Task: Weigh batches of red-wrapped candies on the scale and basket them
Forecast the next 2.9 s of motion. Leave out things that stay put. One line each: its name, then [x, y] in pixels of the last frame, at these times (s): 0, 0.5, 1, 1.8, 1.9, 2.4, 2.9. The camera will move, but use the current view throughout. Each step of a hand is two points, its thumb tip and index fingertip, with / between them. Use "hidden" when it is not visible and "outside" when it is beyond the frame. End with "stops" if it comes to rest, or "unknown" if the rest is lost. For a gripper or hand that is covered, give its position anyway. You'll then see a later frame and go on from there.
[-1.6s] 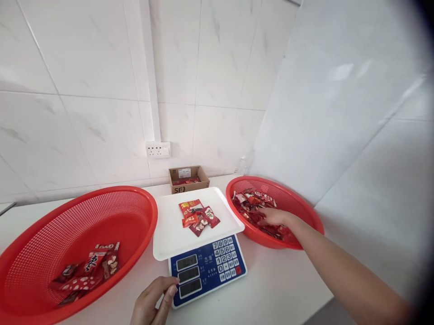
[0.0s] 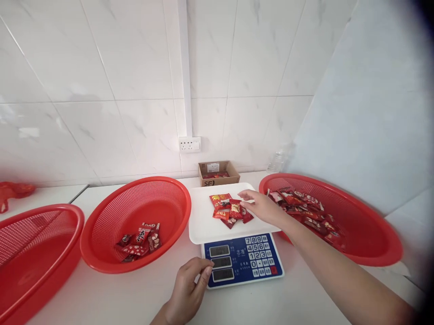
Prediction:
right hand: [241, 202]/[236, 198] [230, 225]/[227, 219] [240, 217]/[233, 211] [216, 222]/[215, 204] [216, 219]/[214, 206] [216, 225]/[212, 207] [220, 221]/[218, 206]

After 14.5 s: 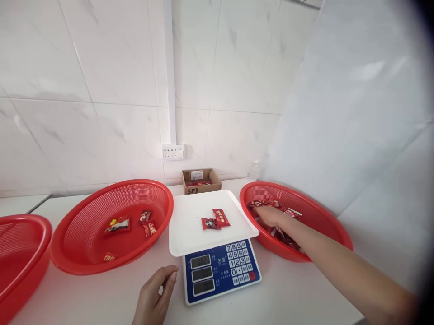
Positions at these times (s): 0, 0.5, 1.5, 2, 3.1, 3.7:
bunch of red-wrapped candies: [216, 220] [216, 220] [216, 220] [216, 220] [202, 218] [205, 222]
handful of red and pink candies: hidden hidden [283, 216] [232, 205] hidden hidden

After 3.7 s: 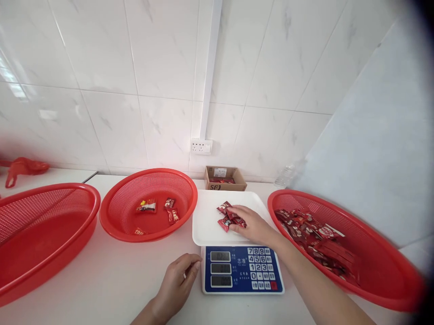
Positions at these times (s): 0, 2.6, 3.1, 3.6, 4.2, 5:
red plastic basket: [149, 205] outside outside stops
bunch of red-wrapped candies: [231, 218] [236, 222] [236, 222] [236, 222] [242, 214] [162, 207]
left hand: [199, 264]/[203, 264] [84, 210]/[95, 201] [176, 226]/[172, 204] [229, 226]/[223, 204] [245, 224]/[241, 204] [208, 203]/[205, 191]

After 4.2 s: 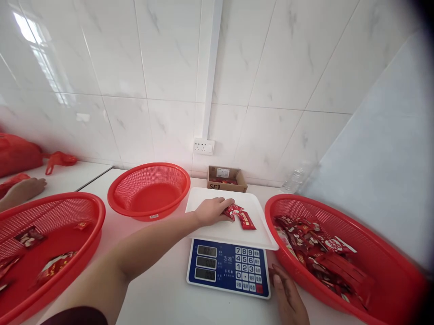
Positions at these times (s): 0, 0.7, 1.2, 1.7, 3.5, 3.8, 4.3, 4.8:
bunch of red-wrapped candies: [232, 212] [154, 197] stops
handful of red and pink candies: hidden hidden hidden hidden [290, 224] [309, 222] [232, 203] [229, 215]
left hand: [235, 222]/[235, 203] [198, 198]/[199, 188] [242, 227]/[246, 226] [175, 205]/[177, 196] [183, 239]/[185, 234] stops
right hand: [275, 275]/[271, 268] [278, 275]/[271, 266] [278, 277]/[273, 269] [289, 287]/[284, 278] [288, 234]/[282, 213] [313, 223]/[300, 202] [227, 198]/[228, 193] [235, 202]/[233, 199]

